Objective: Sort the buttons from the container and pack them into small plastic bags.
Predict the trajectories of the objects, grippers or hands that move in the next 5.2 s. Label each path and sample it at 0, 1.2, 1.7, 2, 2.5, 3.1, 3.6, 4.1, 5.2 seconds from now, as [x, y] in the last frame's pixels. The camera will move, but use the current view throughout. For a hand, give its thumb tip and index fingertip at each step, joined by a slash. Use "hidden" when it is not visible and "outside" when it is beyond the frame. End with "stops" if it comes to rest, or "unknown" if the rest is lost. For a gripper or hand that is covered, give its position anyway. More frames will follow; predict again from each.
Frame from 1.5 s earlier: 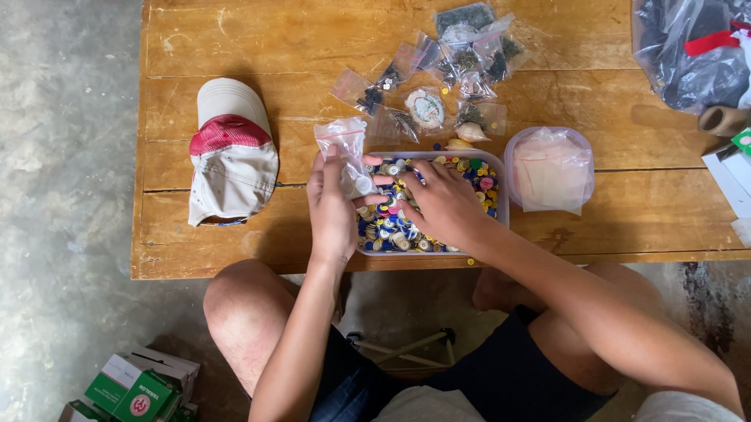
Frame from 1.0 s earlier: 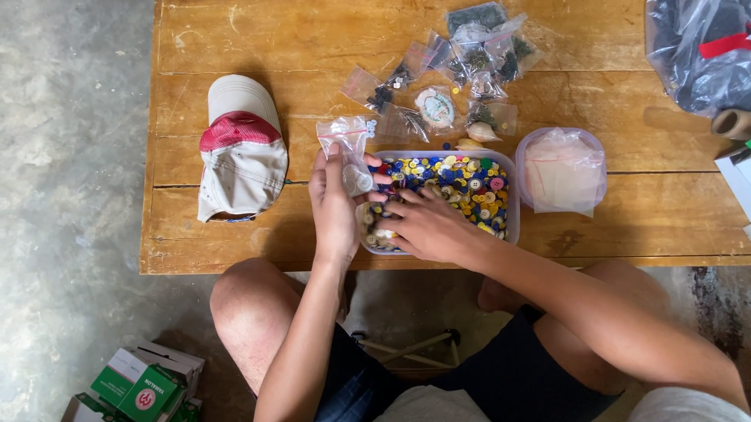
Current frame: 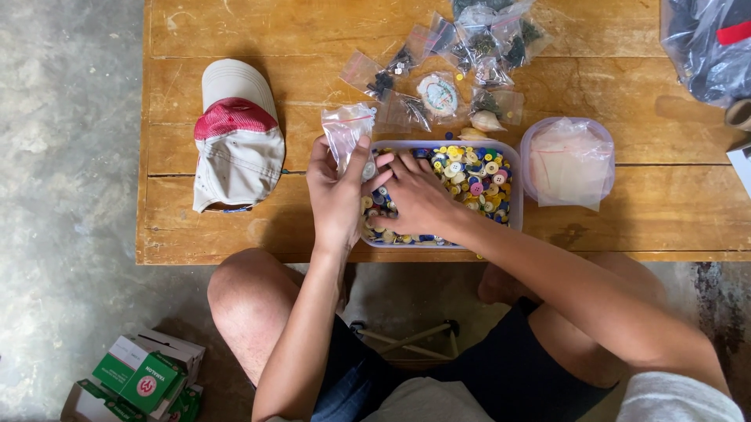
small clear zip bag of whitish buttons: [350, 138] [360, 140] [361, 142] [358, 140] [359, 141] [362, 143] [365, 145] [382, 153] [393, 159]
left hand: [365, 136]/[358, 137] [373, 137]/[370, 139] [375, 138]/[372, 141] [372, 137]/[368, 140] [372, 137]/[370, 142] [376, 139]/[373, 142] [378, 141]/[375, 144] [396, 151]/[397, 157] [400, 159]/[410, 167]
right hand: [363, 225]/[382, 177] [422, 184]/[427, 178] [378, 237]/[394, 198] [389, 230]/[387, 195] [411, 203]/[407, 199] [436, 206]/[436, 168] [434, 243]/[462, 154] [427, 214]/[432, 166] [455, 258]/[472, 255]

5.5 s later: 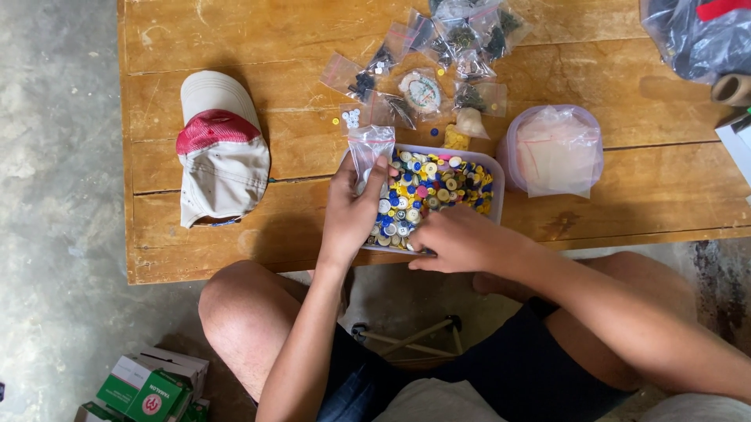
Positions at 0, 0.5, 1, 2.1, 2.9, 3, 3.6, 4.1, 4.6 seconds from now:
small clear zip bag of whitish buttons: [372, 157] [373, 159] [365, 159] [381, 162] [371, 163] [371, 163] [376, 163] [404, 183] [402, 172]
left hand: [380, 159]/[392, 166] [382, 161]/[392, 168] [374, 164]/[378, 172] [390, 167]/[389, 170] [394, 167]/[374, 155] [395, 167]/[373, 155] [399, 167]/[376, 151] [415, 191]/[408, 177] [417, 180]/[410, 161]
right hand: [414, 262]/[430, 258] [456, 248]/[428, 180] [486, 213]/[439, 175] [443, 185]/[427, 160] [438, 176]/[411, 164] [443, 178]/[418, 172] [483, 220]/[480, 208] [454, 159]/[450, 147] [449, 142]/[444, 134]

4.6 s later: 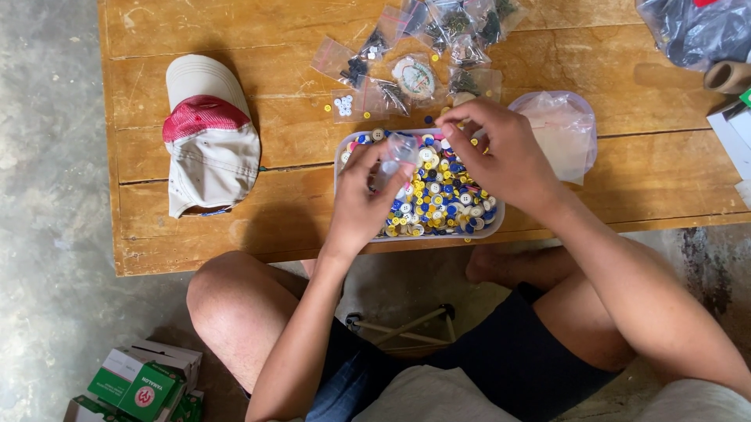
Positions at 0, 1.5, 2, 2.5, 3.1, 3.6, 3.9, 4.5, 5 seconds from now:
small clear zip bag of whitish buttons: [395, 158] [381, 150] [381, 150] [374, 150] [374, 161] stops
left hand: [411, 166]/[403, 147] [395, 156]/[384, 134] [395, 157]/[382, 137] [377, 151]/[378, 140] [378, 150]/[376, 142] [387, 157]/[372, 137] stops
right hand: [443, 126]/[438, 118] [421, 170]/[423, 149] [460, 162]/[435, 157] [469, 225]/[447, 158] [455, 186]/[438, 152] [421, 176]/[428, 150] [419, 190]/[397, 158] [460, 227]/[459, 183] [460, 209]/[455, 179]

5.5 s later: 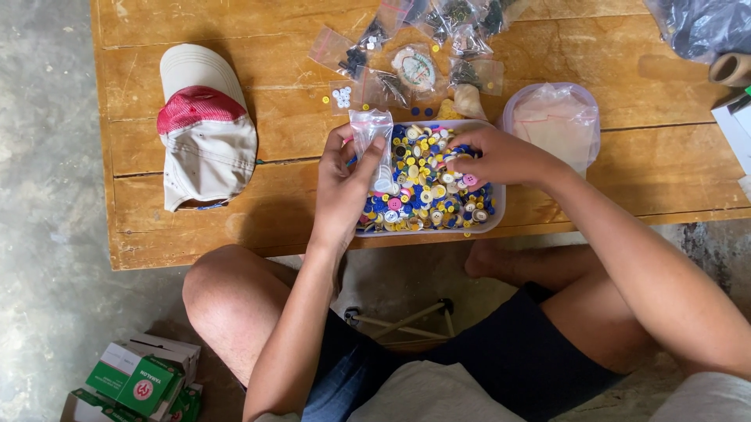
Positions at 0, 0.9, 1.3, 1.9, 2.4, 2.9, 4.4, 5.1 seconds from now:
small clear zip bag of whitish buttons: [373, 149] [375, 149] [374, 150] [374, 150] [374, 149] [376, 148] [343, 145] [334, 145]
left hand: [381, 141]/[369, 123] [385, 143]/[371, 126] [382, 144]/[368, 127] [383, 143]/[371, 126] [383, 143]/[372, 128] [384, 142]/[376, 129] [341, 130]/[346, 125] [319, 127]/[347, 120]
right hand: [447, 162]/[442, 153] [462, 176]/[456, 179] [460, 174]/[452, 169] [456, 214]/[448, 183] [450, 183]/[453, 185] [460, 172]/[438, 166] [400, 205]/[382, 186] [396, 207]/[371, 189]

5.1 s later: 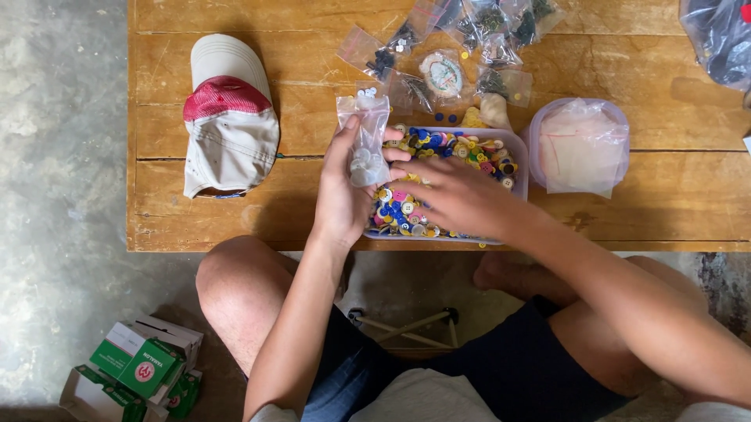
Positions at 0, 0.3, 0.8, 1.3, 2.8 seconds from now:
left hand: [353, 121]/[379, 117] [356, 125]/[379, 120] [340, 118]/[388, 120] [347, 119]/[393, 125] [376, 126]/[388, 118]
right hand: [418, 207]/[395, 188] [426, 212]/[410, 203] [462, 199]/[469, 188] [408, 202]/[404, 190] [435, 193]/[424, 192]

